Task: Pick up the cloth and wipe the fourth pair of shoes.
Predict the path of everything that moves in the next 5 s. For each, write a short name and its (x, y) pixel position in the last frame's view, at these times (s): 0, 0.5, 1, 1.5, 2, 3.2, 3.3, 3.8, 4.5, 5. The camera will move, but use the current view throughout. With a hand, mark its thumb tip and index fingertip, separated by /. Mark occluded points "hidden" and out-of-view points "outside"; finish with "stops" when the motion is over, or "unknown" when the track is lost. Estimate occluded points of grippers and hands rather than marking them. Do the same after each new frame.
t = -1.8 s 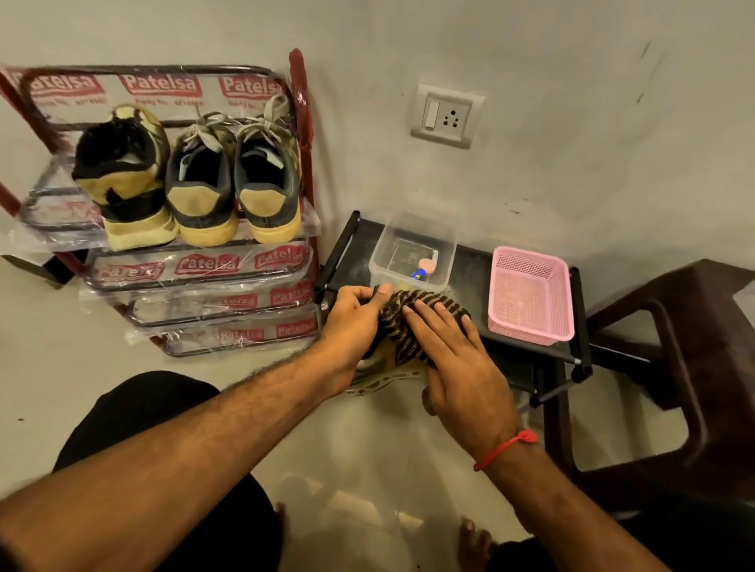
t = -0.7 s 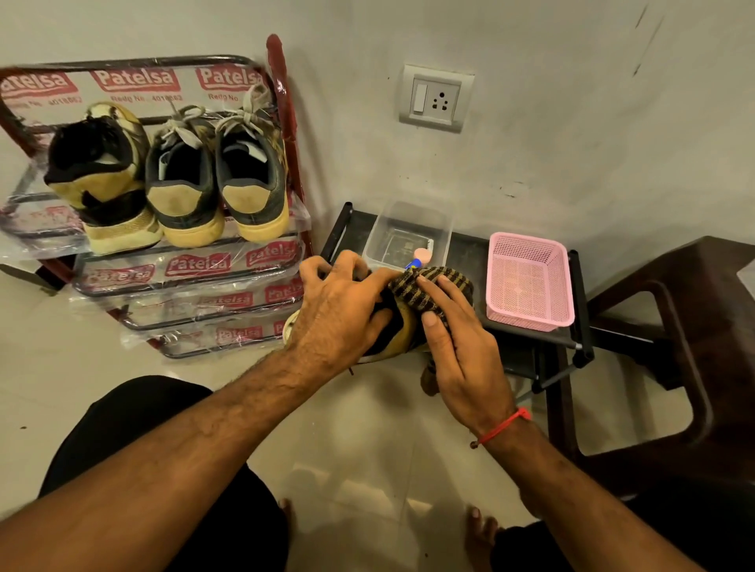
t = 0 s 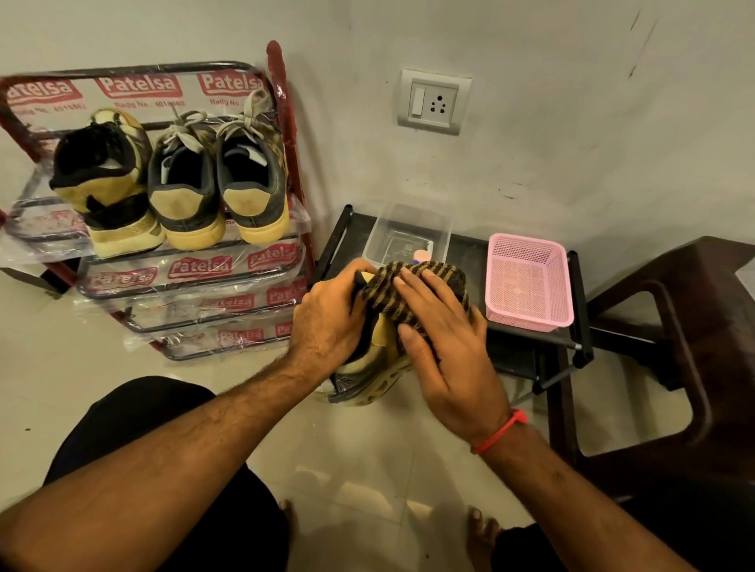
yellow and grey sneaker: (377, 348) (381, 364) (369, 344) (374, 359) (353, 344) (348, 307) (356, 324) (377, 355) (358, 329) (379, 361)
brown striped cloth: (413, 297) (433, 292) (397, 272) (424, 290) (384, 273) (357, 298) (373, 277) (414, 299) (381, 279) (433, 360)
left hand: (370, 288)/(381, 272) (385, 285)/(390, 283) (344, 250)/(353, 253) (380, 286)/(383, 287) (320, 246)/(330, 247) (292, 235)/(302, 235) (316, 240)/(325, 236) (381, 293)/(393, 286) (327, 255)/(340, 246) (390, 313)/(406, 310)
right hand: (407, 328)/(402, 281) (419, 296)/(423, 266) (380, 327)/(390, 277) (416, 289)/(411, 260) (369, 328)/(373, 281) (350, 349)/(354, 298) (358, 332)/(365, 279) (422, 281)/(407, 308) (362, 331)/(369, 280) (412, 289)/(405, 328)

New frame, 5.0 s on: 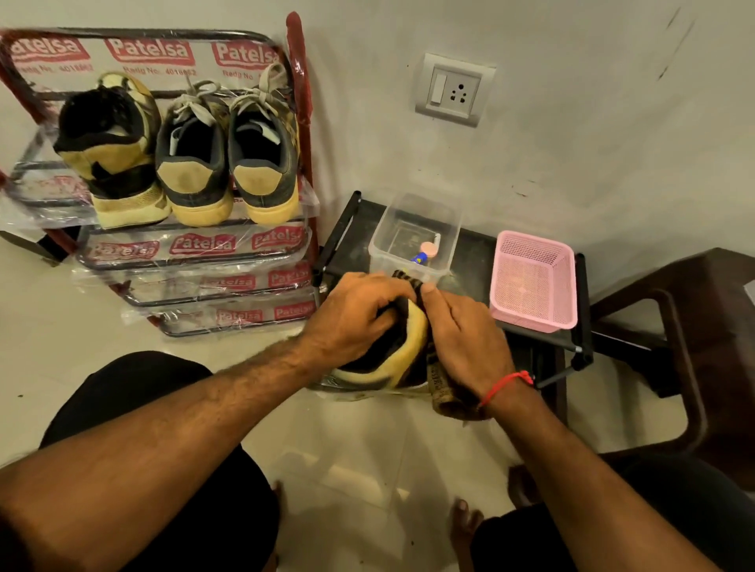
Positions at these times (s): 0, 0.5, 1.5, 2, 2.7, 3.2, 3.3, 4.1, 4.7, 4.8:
yellow and grey sneaker: (383, 351) (371, 330) (344, 317) (333, 285) (356, 298) (324, 306) (325, 303) (421, 354) (413, 325) (410, 322)
brown striped cloth: (439, 354) (427, 336) (357, 329) (402, 315) (462, 274) (426, 300) (430, 298) (375, 383) (421, 321) (457, 316)
clear plastic container: (415, 236) (415, 236) (415, 236) (451, 237) (456, 234) (424, 235) stops
left hand: (398, 304)/(414, 302) (379, 279)/(380, 281) (364, 262)/(363, 264) (335, 235)/(339, 236) (355, 245)/(349, 256) (325, 252)/(322, 263) (329, 251)/(326, 259) (405, 264)/(382, 314) (389, 243)/(392, 292) (394, 239)/(391, 287)
right hand: (423, 281)/(412, 320) (429, 275)/(407, 307) (326, 352)/(358, 285) (410, 295)/(394, 284) (476, 269)/(468, 263) (447, 269)/(441, 265) (452, 265)/(448, 262) (368, 431)/(358, 375) (421, 344)/(426, 299) (432, 335)/(440, 296)

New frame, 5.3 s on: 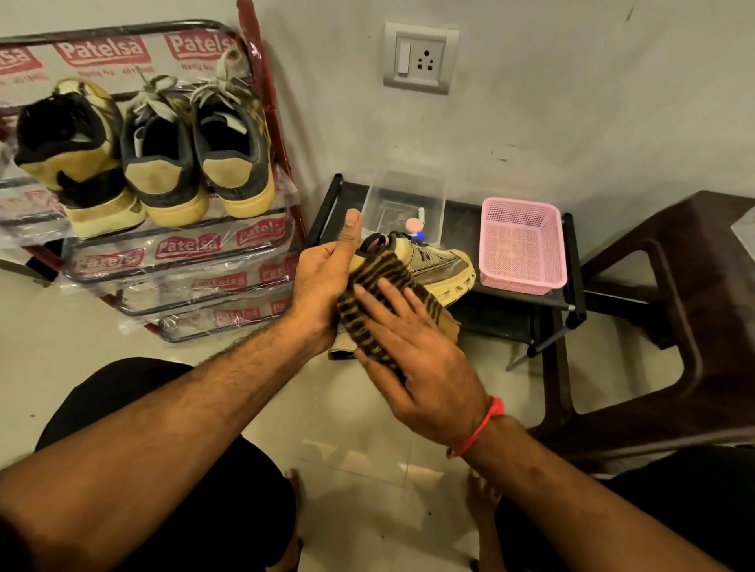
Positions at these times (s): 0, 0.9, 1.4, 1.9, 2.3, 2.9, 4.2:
yellow and grey sneaker: (395, 289) (386, 294) (409, 301) (405, 299) (401, 290) (411, 281) (405, 271)
brown striped cloth: (383, 309) (418, 302) (383, 307) (437, 290) (440, 274) (393, 299) (385, 314)
left hand: (360, 214)/(375, 261) (363, 209)/(385, 255) (365, 206)/(381, 272) (371, 215)/(392, 268) (345, 192)/(372, 239) (357, 196)/(378, 242) (327, 188)/(365, 232)
right hand: (365, 349)/(363, 302) (399, 308)/(399, 272) (377, 330)/(372, 281) (415, 282)/(418, 248) (400, 298)/(406, 252) (399, 302)/(399, 258) (388, 311)/(385, 272)

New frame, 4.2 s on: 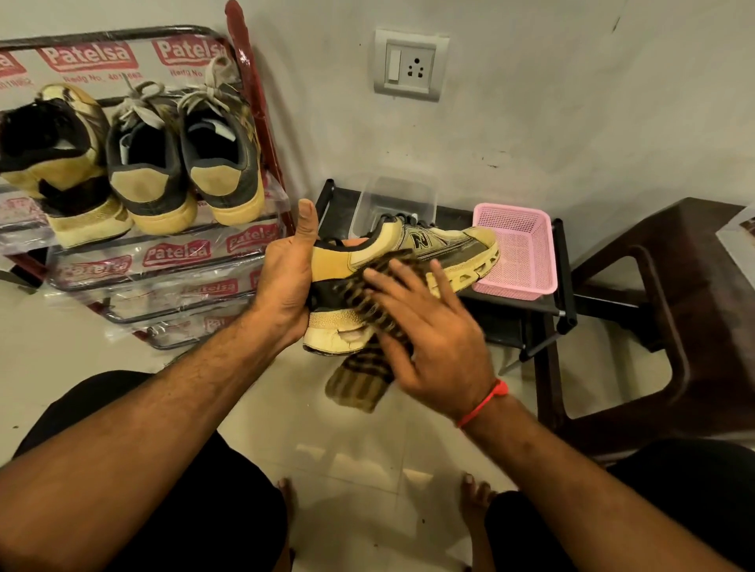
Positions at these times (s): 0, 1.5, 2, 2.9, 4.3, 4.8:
yellow and grey sneaker: (395, 281) (382, 285) (377, 290) (399, 290) (384, 294) (391, 284)
brown striped cloth: (375, 324) (421, 290) (481, 279) (385, 307) (446, 272) (385, 312)
left hand: (315, 199)/(355, 241) (327, 205)/(356, 249) (340, 202)/(355, 254) (339, 215)/(366, 264) (340, 214)/(356, 259) (332, 215)/(359, 257)
right hand: (378, 322)/(374, 282) (407, 294)/(413, 273) (517, 232)/(446, 241) (382, 331)/(373, 284) (427, 294)/(426, 258) (380, 328)/(377, 289)

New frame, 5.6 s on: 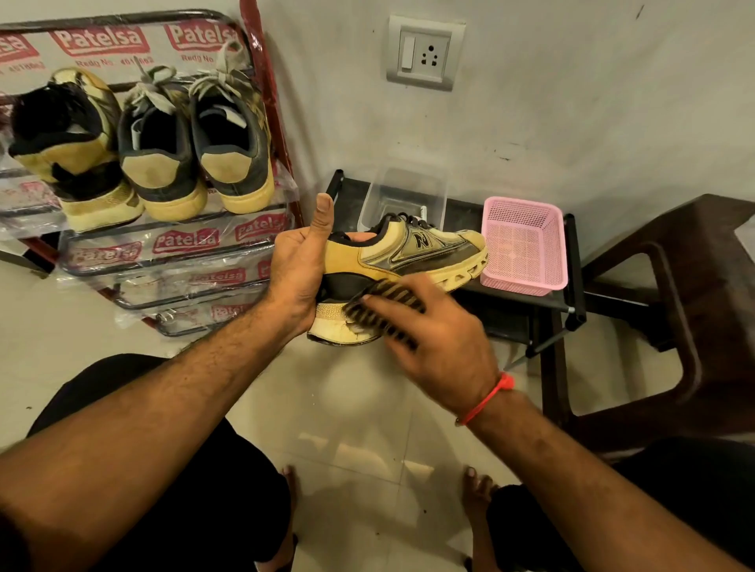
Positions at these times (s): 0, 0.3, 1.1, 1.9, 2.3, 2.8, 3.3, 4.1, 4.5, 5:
yellow and grey sneaker: (393, 271) (392, 276) (396, 301) (386, 309) (390, 318) (368, 329) (360, 342) (361, 335) (363, 336) (369, 334)
brown striped cloth: (387, 309) (465, 259) (428, 263) (414, 274) (420, 270) (382, 313) (402, 324) (424, 318) (390, 309) (388, 309)
left hand: (338, 200)/(362, 243) (338, 198)/(370, 240) (363, 212)/(383, 260) (353, 203)/(405, 265) (380, 238)/(410, 262) (391, 243)/(400, 281) (396, 263)/(392, 300) (395, 263)/(389, 299) (395, 259)/(397, 298) (395, 257)/(399, 295)
right hand: (382, 327)/(376, 291) (449, 277)/(450, 239) (435, 276)/(430, 242) (404, 291)/(398, 247) (403, 293)/(396, 252) (376, 338)/(361, 301) (388, 342)/(366, 312) (416, 345)/(386, 322) (383, 334)/(361, 306) (376, 327)/(357, 301)

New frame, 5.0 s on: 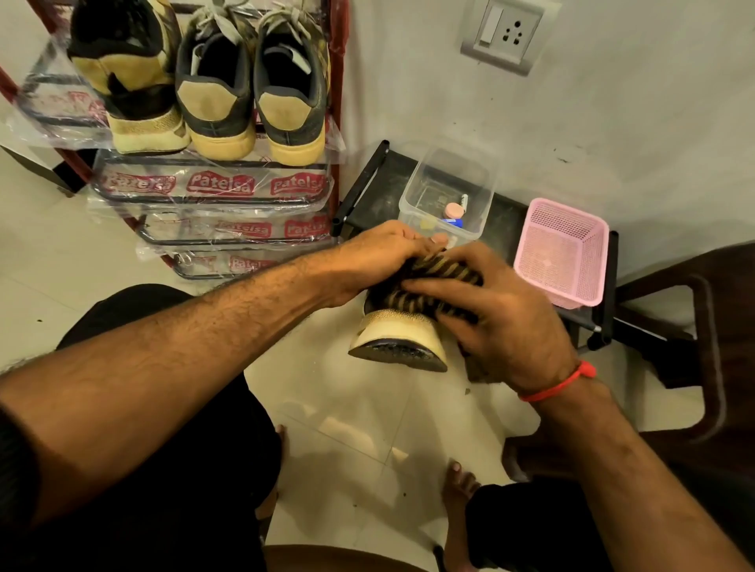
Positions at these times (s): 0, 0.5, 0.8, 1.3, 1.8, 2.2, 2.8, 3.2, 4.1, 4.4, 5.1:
yellow and grey sneaker: (403, 313) (391, 308) (392, 294) (386, 321) (429, 287) (468, 258) (434, 289) (415, 270) (409, 288) (403, 294) (437, 268)
brown striped cloth: (434, 291) (477, 288) (485, 291) (474, 331) (502, 323) (515, 316) (499, 267) (399, 351) (380, 326) (473, 287) (476, 290)
left hand: (447, 239)/(442, 280) (451, 223)/(452, 270) (464, 221)/(444, 262) (459, 253)/(428, 279) (348, 99)/(382, 142) (464, 257)/(417, 153) (452, 217)/(442, 173) (424, 200)/(422, 171) (437, 226)/(443, 213) (436, 222)/(439, 200) (442, 218)/(405, 151)
right hand: (419, 307)/(402, 277) (465, 274)/(460, 239) (465, 273)/(469, 236) (434, 318)/(429, 286) (478, 274)/(472, 265) (525, 244)/(510, 235) (503, 245)/(513, 195) (399, 329)/(379, 303) (390, 340)/(371, 314) (488, 262)/(475, 243) (489, 261)/(465, 243)

